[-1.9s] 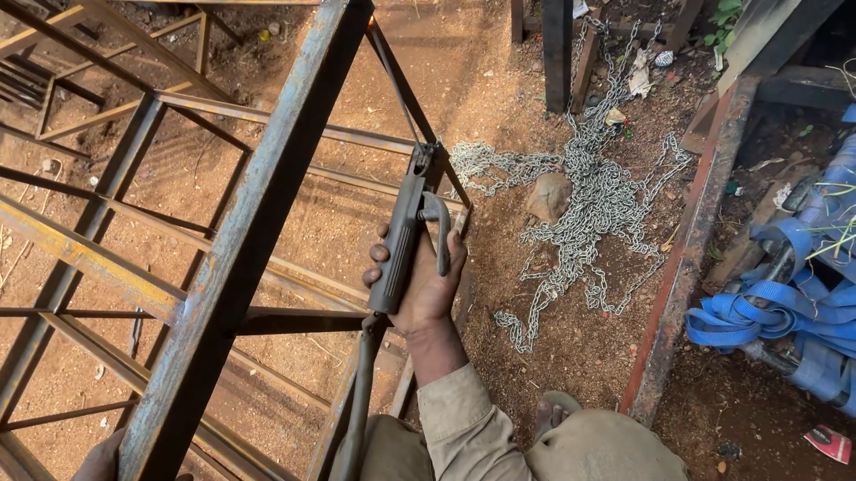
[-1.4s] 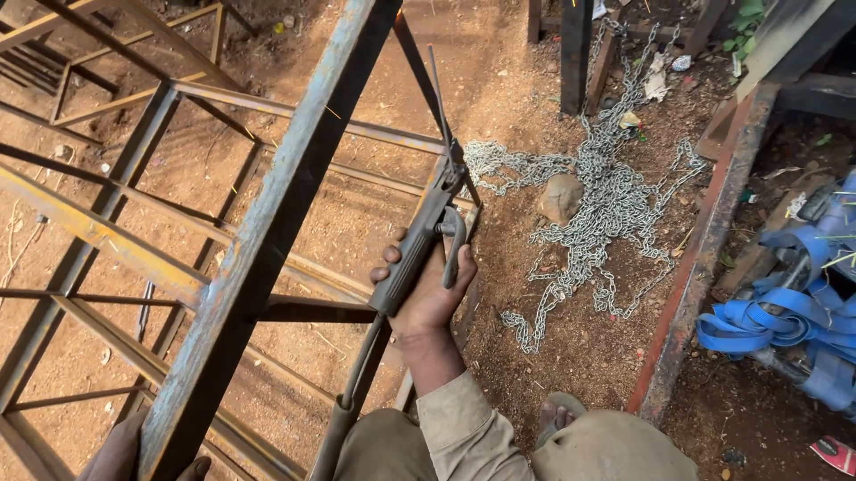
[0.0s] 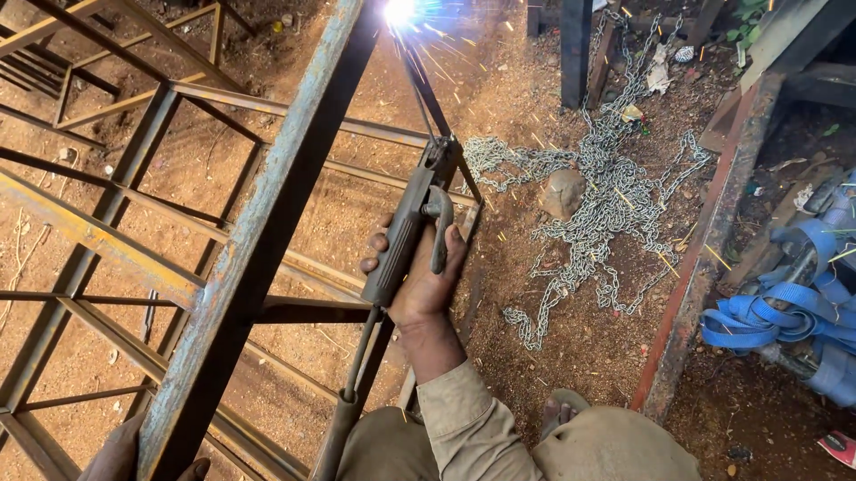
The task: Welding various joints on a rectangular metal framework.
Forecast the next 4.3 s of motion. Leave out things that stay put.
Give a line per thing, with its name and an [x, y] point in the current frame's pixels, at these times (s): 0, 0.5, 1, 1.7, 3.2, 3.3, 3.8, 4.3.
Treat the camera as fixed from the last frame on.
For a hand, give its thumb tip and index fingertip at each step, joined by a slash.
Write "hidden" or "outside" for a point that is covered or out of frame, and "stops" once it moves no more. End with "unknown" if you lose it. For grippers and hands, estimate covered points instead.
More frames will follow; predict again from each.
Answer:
welding electrode holder: [413, 220] [414, 275] outside outside [360, 471] [359, 473] [363, 470] [363, 467]
grey welding cable: [344, 412] [304, 476] outside outside outside stops
left hand: [168, 426]/[143, 396] [223, 455]/[166, 388] outside outside outside outside outside outside
right hand: [461, 225]/[404, 210] [455, 286]/[421, 248] outside/[382, 480] outside/[367, 441] outside/[353, 441] outside/[355, 442] outside/[356, 461] outside/[358, 462]

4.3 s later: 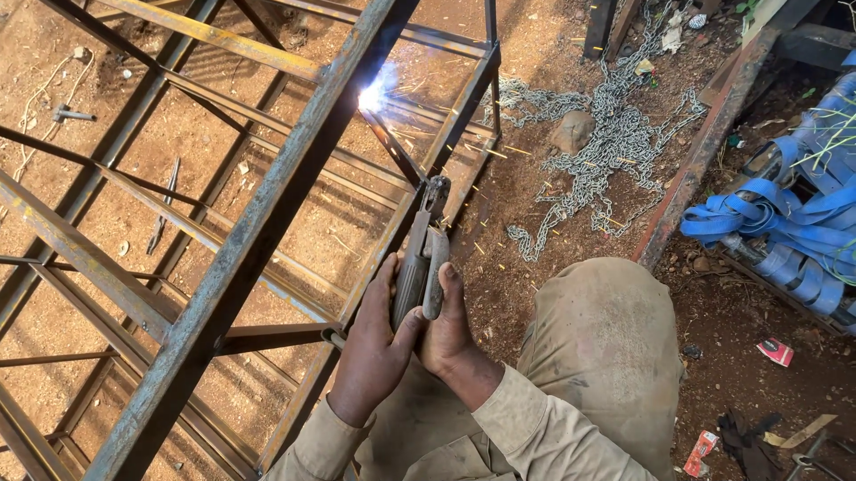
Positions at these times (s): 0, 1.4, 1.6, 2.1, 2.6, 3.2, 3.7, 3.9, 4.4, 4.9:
welding electrode holder: [421, 244] [461, 241] [458, 240] [451, 243] [445, 239] [441, 240] [442, 240] [440, 239] [442, 236] [619, 117]
grey welding cable: [333, 338] [366, 326] [365, 324] [362, 322] [357, 323] [358, 324] [358, 325] [359, 325] [359, 324] [438, 294]
left hand: [425, 312]/[392, 257] [456, 330]/[442, 314] [451, 323]/[438, 312] [441, 318]/[438, 311] [437, 318]/[436, 310] [436, 320]/[433, 320] [435, 321]/[432, 317] [436, 321]/[433, 317] [436, 319]/[436, 305] [427, 307]/[418, 279]
right hand: [454, 267]/[407, 260] [418, 280]/[475, 219] [416, 279]/[475, 220] [408, 283]/[471, 220] [404, 285]/[465, 216] [399, 285]/[460, 217] [403, 284]/[464, 220] [401, 284]/[461, 219] [404, 282]/[466, 217] [613, 114]/[633, 66]

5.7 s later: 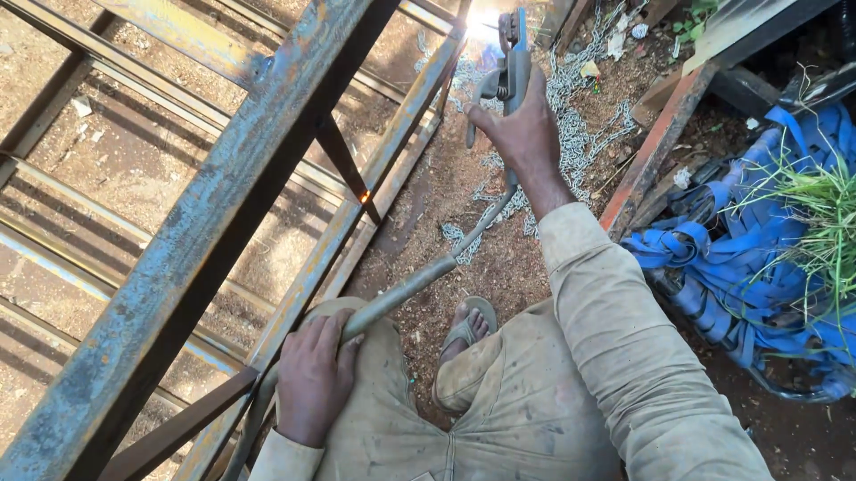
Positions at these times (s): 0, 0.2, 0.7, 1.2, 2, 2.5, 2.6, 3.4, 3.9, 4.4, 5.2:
welding electrode holder: [515, 83] [511, 79] [508, 79] [517, 83] [513, 86] [511, 87] [509, 88] [527, 131] [332, 443] [369, 397] [279, 334]
grey welding cable: [391, 298] [386, 297] [386, 295] [386, 299] [387, 298] [386, 298] [384, 300] [390, 325] outside outside [493, 451]
left hand: [357, 335]/[347, 310] [357, 334]/[346, 309] [357, 331]/[347, 307] [358, 332]/[348, 308] [359, 334]/[349, 308] [357, 334]/[348, 309] [356, 335]/[348, 309] [337, 380]/[322, 344] outside outside [557, 312]/[529, 331]
right hand: [468, 109]/[532, 58] [467, 111]/[535, 56] [462, 112]/[534, 57] [472, 108]/[524, 61] [467, 110]/[528, 61] [463, 114]/[521, 64] [462, 115]/[523, 66] [513, 110]/[533, 101] outside/[331, 385] [419, 379]/[346, 380] [316, 325]/[275, 316]

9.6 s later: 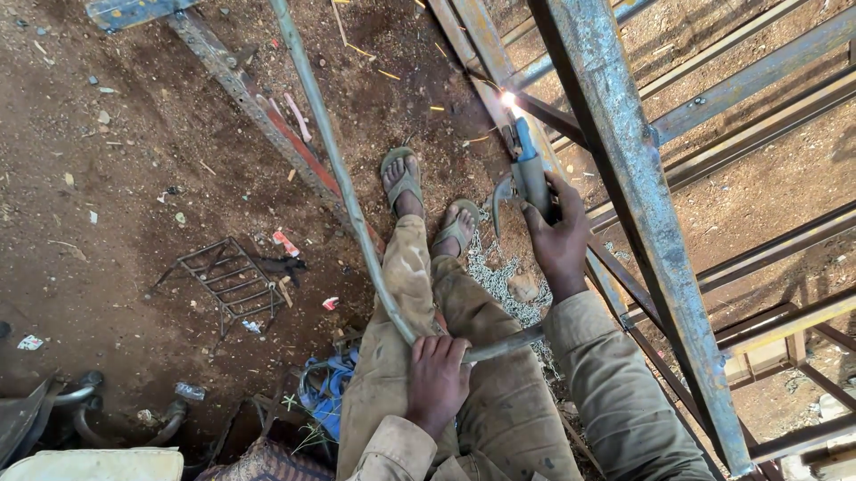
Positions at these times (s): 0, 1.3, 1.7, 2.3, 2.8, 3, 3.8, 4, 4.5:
welding electrode holder: [530, 171] [522, 238] [546, 334] [487, 285] [404, 237] [404, 224] [485, 269] [495, 304] [548, 374]
grey welding cable: [383, 291] [352, 308] [325, 446] [327, 302] [317, 278] [323, 262] [381, 260] [395, 270] [439, 314]
left hand: [469, 363]/[467, 346] [414, 371]/[417, 357] outside [372, 358]/[379, 347] [360, 319]/[364, 311] [382, 306]/[387, 303] [429, 310]/[429, 300] [438, 316]/[440, 306] [459, 356]/[480, 352]
right hand: [523, 205]/[546, 173] [524, 275]/[540, 234] [551, 399]/[540, 350] [498, 339]/[504, 293] [415, 277]/[427, 243] [425, 258]/[431, 224] [491, 303]/[514, 287] [508, 331]/[530, 321] [546, 401]/[569, 404]

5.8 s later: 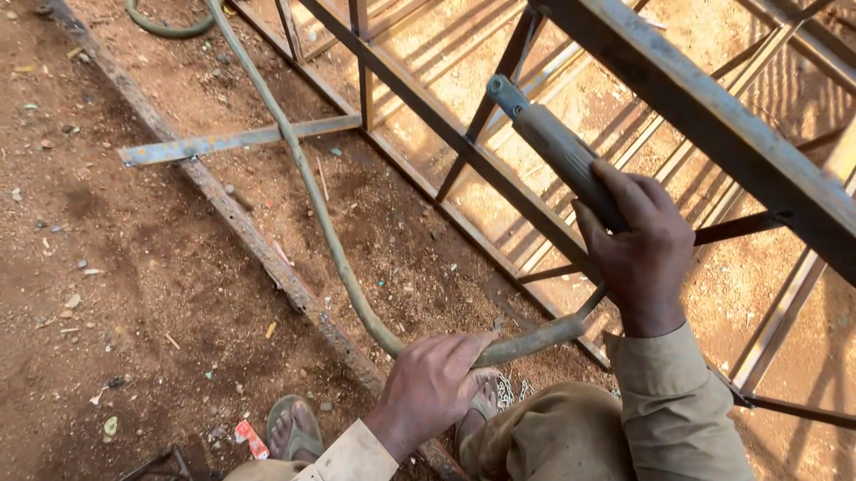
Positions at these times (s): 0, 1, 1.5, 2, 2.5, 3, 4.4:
welding electrode holder: [559, 150] [558, 148] [557, 146] [556, 146] [556, 146] [436, 264] [378, 42]
grey welding cable: [364, 310] [366, 307] [363, 306] [365, 307] [363, 308] [349, 332] [267, 170]
left hand: [495, 371]/[491, 333] [495, 372]/[492, 330] [492, 371]/[490, 329] [492, 370]/[488, 329] [487, 372]/[484, 333] [457, 405]/[453, 373] [342, 185]/[339, 198]
right hand: [576, 202]/[599, 164] [572, 202]/[597, 167] [571, 201]/[597, 167] [569, 201]/[595, 166] [572, 206]/[598, 168] [466, 288]/[462, 252] [368, 49]/[377, 80]

